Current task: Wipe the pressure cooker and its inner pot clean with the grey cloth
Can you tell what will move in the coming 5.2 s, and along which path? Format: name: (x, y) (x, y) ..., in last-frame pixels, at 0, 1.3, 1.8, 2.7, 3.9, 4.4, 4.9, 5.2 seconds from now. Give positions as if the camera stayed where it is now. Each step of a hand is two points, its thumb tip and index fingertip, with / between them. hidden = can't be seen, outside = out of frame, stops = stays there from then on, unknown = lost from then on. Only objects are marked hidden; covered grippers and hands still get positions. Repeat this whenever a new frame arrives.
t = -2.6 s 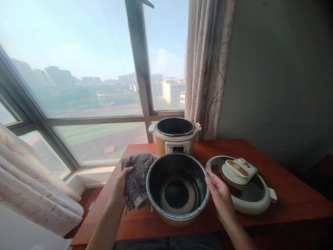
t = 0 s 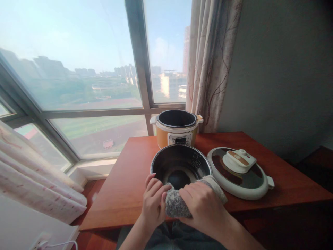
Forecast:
grey cloth: (190, 198) (198, 191) (194, 200) (198, 191) (198, 196) (195, 196) (193, 198) (206, 188)
left hand: (167, 193)/(174, 192) (167, 194)/(177, 186) (169, 194)/(177, 190) (162, 188)/(165, 196) (156, 188)/(156, 200) (164, 201)/(169, 205) (170, 198)/(172, 207) (170, 187)/(166, 196)
right hand: (174, 213)/(182, 203) (197, 208)/(196, 197) (180, 214)/(185, 203) (199, 207)/(194, 196) (202, 215)/(193, 200) (197, 216)/(190, 201) (196, 214)/(189, 202) (218, 204)/(204, 191)

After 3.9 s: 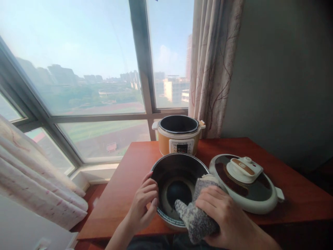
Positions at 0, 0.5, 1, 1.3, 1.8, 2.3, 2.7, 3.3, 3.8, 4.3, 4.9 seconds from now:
grey cloth: (200, 208) (196, 208) (195, 211) (208, 200) (209, 202) (205, 208) (203, 200) (201, 205) (205, 203) (205, 199) (202, 206)
black inner pot: (180, 190) (178, 190) (182, 186) (185, 186) (189, 186) (192, 184) (184, 186) stops
left hand: (156, 198)/(156, 211) (165, 212)/(169, 217) (170, 209)/(172, 219) (171, 197)/(166, 207) (182, 212)/(187, 218) (182, 209)/(182, 218) (162, 189)/(160, 201) (181, 222)/(188, 220) (172, 211)/(177, 219) (167, 204)/(169, 213) (185, 225)/(187, 225)
right hand: (204, 230)/(195, 213) (199, 230)/(192, 213) (198, 228)/(190, 215) (222, 218)/(206, 203) (213, 222)/(201, 206) (208, 224)/(199, 210) (216, 217)/(202, 204) (202, 222)/(195, 205) (213, 221)/(204, 205) (211, 218)/(204, 201) (203, 222)/(197, 208)

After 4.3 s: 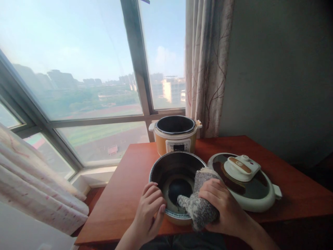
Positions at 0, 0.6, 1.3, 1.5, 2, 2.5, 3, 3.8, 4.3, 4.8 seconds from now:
grey cloth: (201, 199) (197, 206) (195, 201) (195, 200) (196, 210) (199, 208) (203, 202) (197, 211) (201, 199) (201, 206)
left hand: (162, 204)/(165, 214) (180, 225)/(182, 225) (152, 188)/(150, 200) (154, 194)/(153, 205) (172, 218)/(177, 221) (165, 200)/(168, 211) (163, 200)/(166, 207) (174, 222)/(178, 224) (155, 193)/(157, 201) (173, 227)/(183, 213)
right hand: (207, 217)/(200, 201) (199, 222)/(193, 207) (204, 216)/(195, 203) (201, 218)/(194, 204) (188, 223)/(190, 214) (207, 222)/(196, 210) (212, 219)/(200, 207) (205, 227)/(194, 214) (214, 216)/(199, 204) (205, 224)/(195, 207)

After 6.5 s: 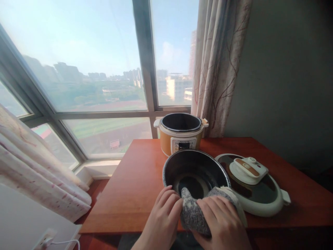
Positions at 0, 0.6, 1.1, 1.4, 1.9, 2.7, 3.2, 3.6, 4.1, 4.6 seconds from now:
grey cloth: (204, 210) (203, 203) (200, 210) (198, 213) (201, 207) (195, 210) (196, 211) (207, 202) (203, 210) (197, 212)
black inner pot: (196, 185) (183, 185) (186, 185) (187, 184) (184, 185) (186, 185) (187, 185) (186, 185) (191, 185) (193, 185)
left hand: (180, 210)/(191, 205) (157, 184)/(160, 189) (167, 212)/(179, 215) (170, 211)/(176, 221) (157, 183)/(159, 194) (173, 220)/(182, 217) (162, 197)/(168, 205) (153, 187)/(160, 193) (170, 211)/(179, 211) (169, 198)/(173, 208)
right hand: (197, 219)/(196, 204) (211, 216)/(201, 203) (196, 226)/(199, 215) (188, 228)/(188, 212) (203, 227)/(197, 210) (189, 225)/(195, 217) (193, 227)/(196, 215) (216, 219)/(204, 210) (198, 222)/(200, 214) (188, 226)/(191, 212)

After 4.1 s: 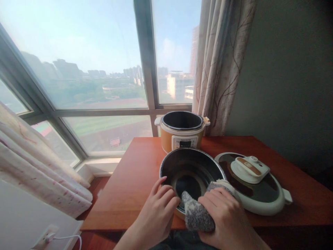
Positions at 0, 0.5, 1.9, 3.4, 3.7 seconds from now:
grey cloth: (204, 208) (198, 210) (200, 214) (194, 209) (202, 206)
black inner pot: (193, 183) (194, 183) (196, 184) (190, 183) (185, 183)
left hand: (172, 209)/(180, 209) (170, 196)/(175, 206) (173, 206)/(180, 213) (168, 201)/(174, 212) (164, 197)/(171, 205)
right hand: (199, 219)/(201, 212) (189, 223)/(192, 210) (187, 227)/(192, 215) (186, 224)/(190, 216) (208, 225)/(204, 211)

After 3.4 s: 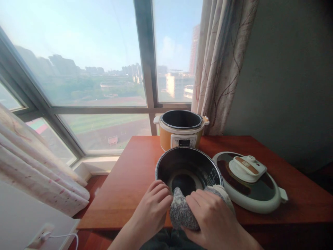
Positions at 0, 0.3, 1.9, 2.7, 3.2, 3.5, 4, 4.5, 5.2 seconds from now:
grey cloth: (193, 208) (201, 205) (197, 188) (187, 176) (194, 174) (207, 182) (197, 194) (200, 178) (201, 200)
left hand: (167, 200)/(173, 210) (163, 196)/(170, 204) (164, 196)/(170, 205) (187, 172)/(187, 167) (202, 167)/(202, 163) (198, 196)/(211, 197) (184, 207)/(192, 206) (206, 169)/(207, 165) (183, 203)/(202, 209)
right hand: (184, 223)/(189, 214) (207, 223)/(203, 209) (203, 191)/(198, 187) (219, 164)/(216, 163) (215, 168)/(212, 162) (216, 168)/(212, 161) (216, 168)/(214, 161) (217, 169)/(215, 160) (216, 164)/(213, 157)

